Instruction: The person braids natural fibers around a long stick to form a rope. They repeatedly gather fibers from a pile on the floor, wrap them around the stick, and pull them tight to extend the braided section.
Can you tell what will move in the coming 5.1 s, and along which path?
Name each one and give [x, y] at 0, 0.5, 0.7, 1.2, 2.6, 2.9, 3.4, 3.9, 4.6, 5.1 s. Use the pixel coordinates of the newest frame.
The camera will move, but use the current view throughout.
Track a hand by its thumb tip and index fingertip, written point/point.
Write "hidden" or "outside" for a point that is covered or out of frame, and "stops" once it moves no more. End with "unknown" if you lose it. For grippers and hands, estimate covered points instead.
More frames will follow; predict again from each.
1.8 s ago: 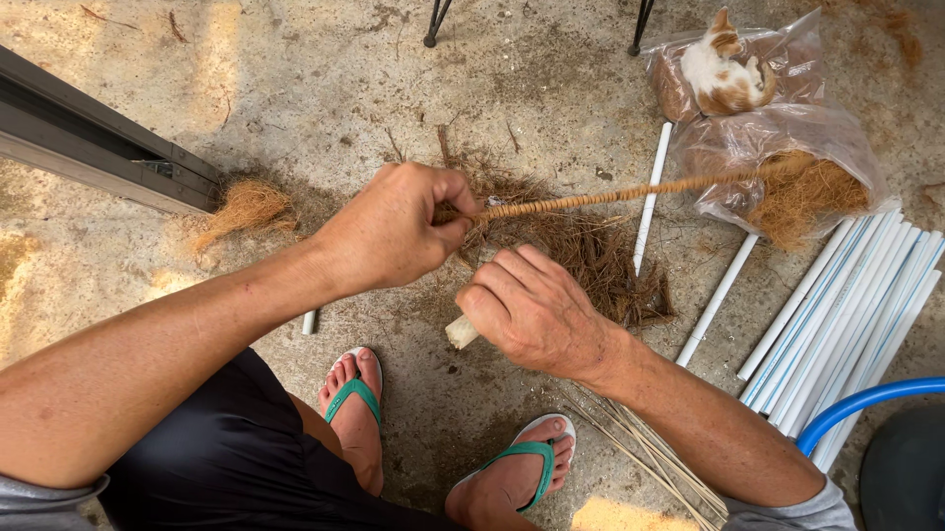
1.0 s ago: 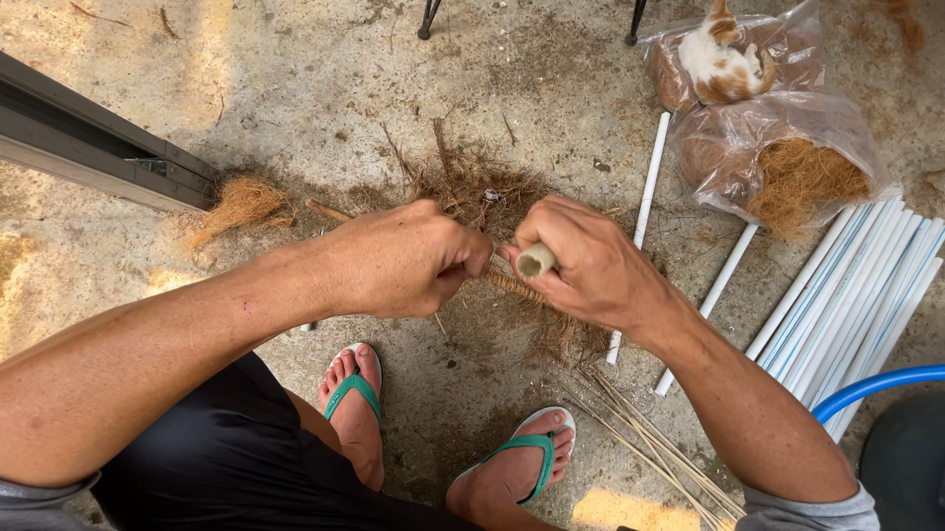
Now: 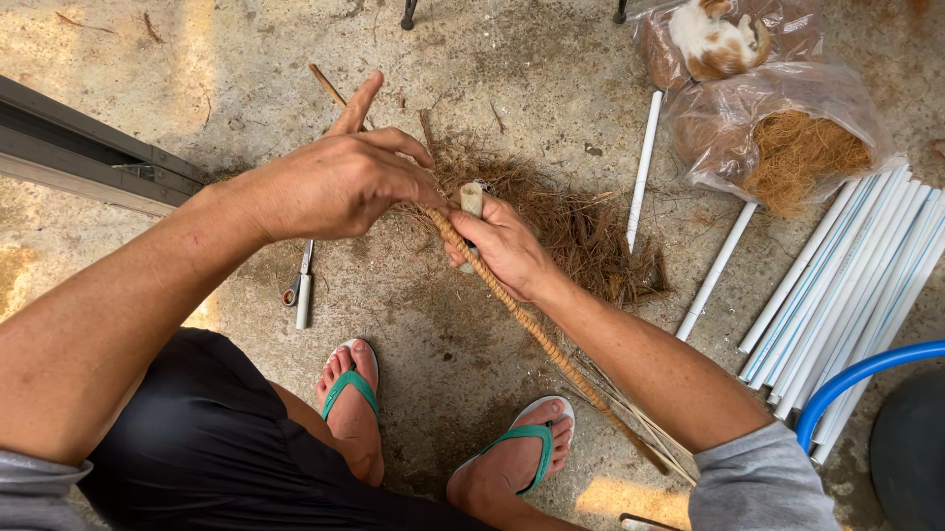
fiber-wrapped stick: [492, 280] [527, 287] [577, 179] [580, 141] [473, 314] [479, 313] [580, 152] [571, 102] [579, 154] [491, 209]
pale thread spool tube: [471, 218] [442, 224] [459, 207] [452, 234] [474, 222] [442, 210] [461, 202] [497, 193] [491, 239] [474, 273]
left hand: [401, 195]/[437, 207] [380, 190]/[402, 186] [393, 178]/[416, 171] [415, 176]/[431, 151] [395, 251]/[400, 248] [355, 222]/[362, 215] [400, 193]/[402, 180] [429, 181]/[442, 157] [445, 188]/[440, 181] [433, 210]/[445, 211]
right hand: [452, 213]/[446, 227] [417, 212]/[418, 220] [435, 191]/[444, 203] [424, 241]/[445, 233] [442, 237]/[467, 239] [415, 215]/[435, 230] [435, 189]/[437, 199] [467, 186]/[482, 198] [462, 234]/[485, 240] [464, 237]/[481, 244]

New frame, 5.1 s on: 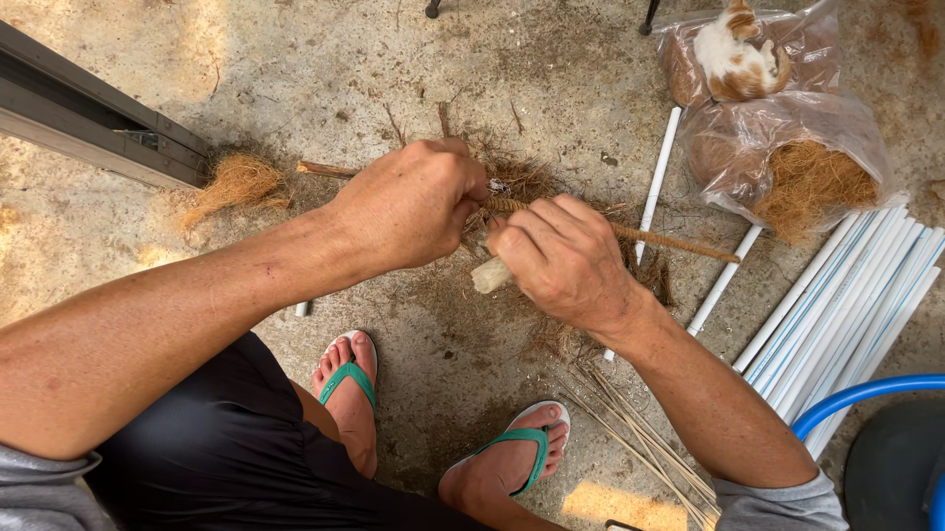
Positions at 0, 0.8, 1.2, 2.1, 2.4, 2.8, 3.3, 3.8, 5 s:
fiber-wrapped stick: [517, 207] [500, 274] [476, 282] [614, 106] [611, 98] [606, 92] [577, 192] [503, 256] [496, 265]
pale thread spool tube: [498, 271] [521, 217] [484, 191] [501, 176] [521, 215] [490, 262] [455, 303] [536, 240] [469, 213]
left hand: [457, 203]/[469, 205] [444, 227]/[447, 230] [409, 214]/[402, 202] [450, 163]/[450, 159] [472, 167]/[471, 164] [474, 166]/[471, 168] [462, 205]/[464, 202] [465, 242]/[464, 243] [401, 182]/[399, 184]
right hand: [490, 234]/[509, 244] [485, 236]/[511, 232] [450, 204]/[475, 217] [472, 170]/[471, 186] [483, 202]/[504, 203] [459, 244]/[488, 245] [456, 278]/[475, 278] [500, 233]/[534, 231] [456, 201]/[440, 209]

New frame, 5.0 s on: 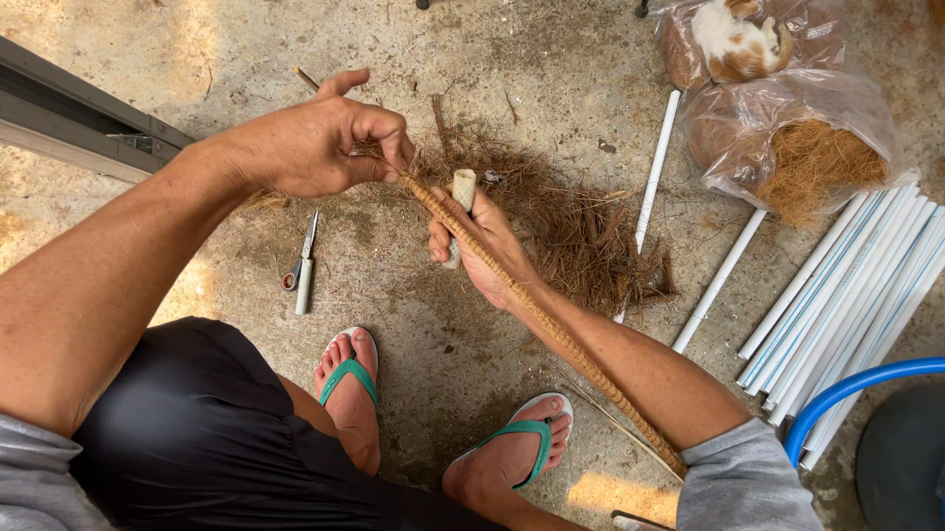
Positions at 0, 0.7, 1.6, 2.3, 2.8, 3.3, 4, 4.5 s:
fiber-wrapped stick: [487, 261] [594, 101] outside outside [734, 12] [723, 16] [696, 37] [688, 53]
pale thread spool tube: [459, 209] [493, 185] [794, 168] [703, 148] [707, 151] [716, 163] [683, 167] [671, 164]
left hand: [388, 180]/[386, 182] [437, 171]/[432, 164] [579, 122]/[599, 109] [515, 112]/[580, 126] [577, 140]/[613, 134] [595, 182]/[610, 175] [598, 186]/[604, 195] [584, 196]/[601, 179]
right hand: [445, 198]/[430, 206] [474, 171]/[474, 175] [723, 143]/[734, 157] [637, 136]/[608, 130] [640, 145]/[623, 159] [643, 156]/[621, 152] [626, 157]/[614, 162] [615, 155]/[601, 151]

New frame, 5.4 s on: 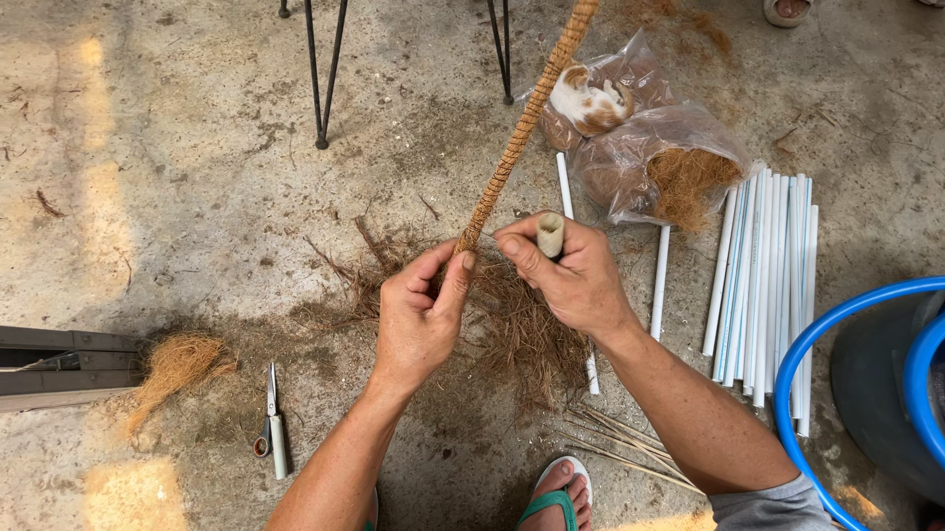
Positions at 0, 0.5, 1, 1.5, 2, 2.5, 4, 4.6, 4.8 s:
fiber-wrapped stick: [512, 152] [542, 166] [584, 181] [571, 180] [562, 189] [561, 197] [592, 196] [583, 195] [570, 197]
pale thread spool tube: [549, 236] [534, 255] [552, 271] [579, 258] [574, 270] [570, 278] [560, 277] [577, 275] [577, 280]
left hand: [469, 263]/[474, 247] [465, 263]/[459, 243] [488, 277]/[483, 257] [488, 282]/[506, 271] [492, 289]/[522, 297] [498, 309]/[530, 321] [493, 290]/[502, 256] [496, 275]/[523, 283] [495, 283]/[525, 300]
right hand: [510, 244]/[501, 240] [492, 261]/[489, 256] [501, 268]/[501, 268] [530, 270]/[537, 274] [527, 287]/[533, 290] [528, 298]/[530, 298] [517, 284]/[519, 277] [535, 286]/[539, 288] [538, 293]/[539, 290]

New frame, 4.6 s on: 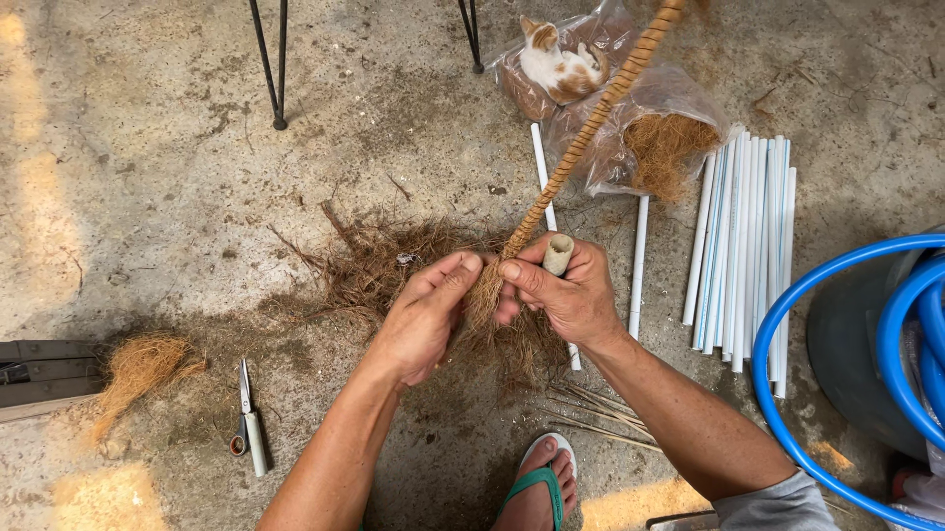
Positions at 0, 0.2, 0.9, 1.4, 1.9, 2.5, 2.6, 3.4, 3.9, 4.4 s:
fiber-wrapped stick: [563, 171] [549, 173] [524, 172] [545, 175] [582, 177] [586, 163] [582, 161] [586, 156] [588, 152] [570, 152]
pale thread spool tube: [557, 255] [557, 260] [550, 245] [537, 248] [553, 248] [558, 260] [560, 251] [562, 238] [563, 228] [544, 220]
left hand: [473, 258]/[501, 265] [473, 267]/[504, 283] [479, 267]/[489, 274] [482, 269]/[475, 255] [498, 278]/[491, 259] [488, 268]/[498, 282] [490, 283]/[499, 281] [519, 271]/[521, 266] [495, 253]/[491, 247] [482, 243]/[476, 239]
right hand: [514, 268]/[518, 270] [517, 275]/[518, 272] [514, 260]/[510, 257] [506, 262]/[499, 258] [513, 260]/[516, 262] [517, 270]/[529, 273] [520, 266]/[524, 267] [484, 259]/[484, 255] [531, 245]/[535, 239] [509, 241]/[504, 220]

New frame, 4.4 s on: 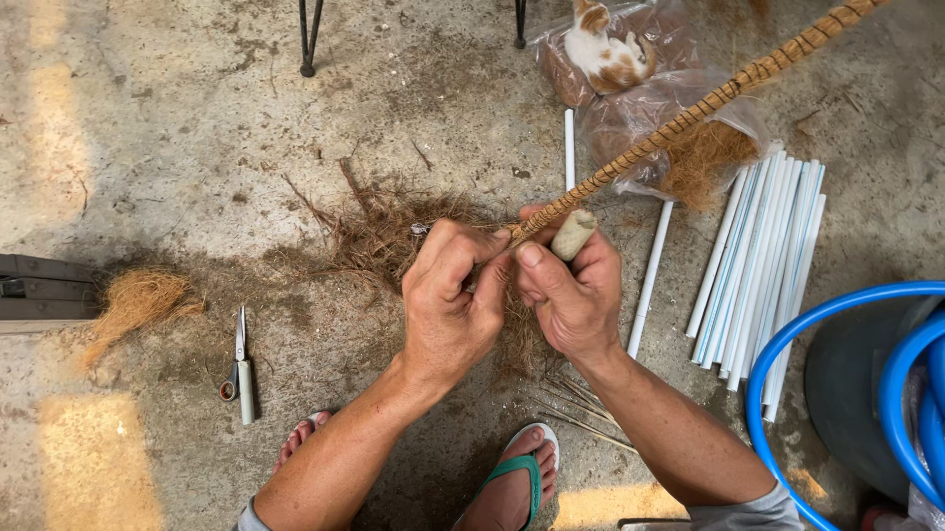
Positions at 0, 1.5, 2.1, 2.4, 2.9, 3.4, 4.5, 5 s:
fiber-wrapped stick: [613, 170] [615, 144] [591, 140] [608, 145] [622, 162] [641, 171] [636, 165] [631, 173]
pale thread spool tube: [571, 236] [558, 256] [567, 236] [581, 241] [585, 252] [608, 255] [581, 247] [584, 260]
left hand: [504, 250]/[500, 246] [490, 270]/[502, 296] [504, 260]/[512, 275] [518, 258]/[529, 255] [516, 253]/[509, 231] [522, 260]/[538, 260] [516, 259]/[510, 243] [502, 244]/[522, 250]
right hand: [532, 251]/[529, 228] [522, 272]/[512, 261] [531, 254]/[535, 250] [541, 253]/[556, 254] [537, 257]/[551, 243] [560, 256]/[557, 255] [542, 255]/[547, 239] [542, 271]/[547, 274]

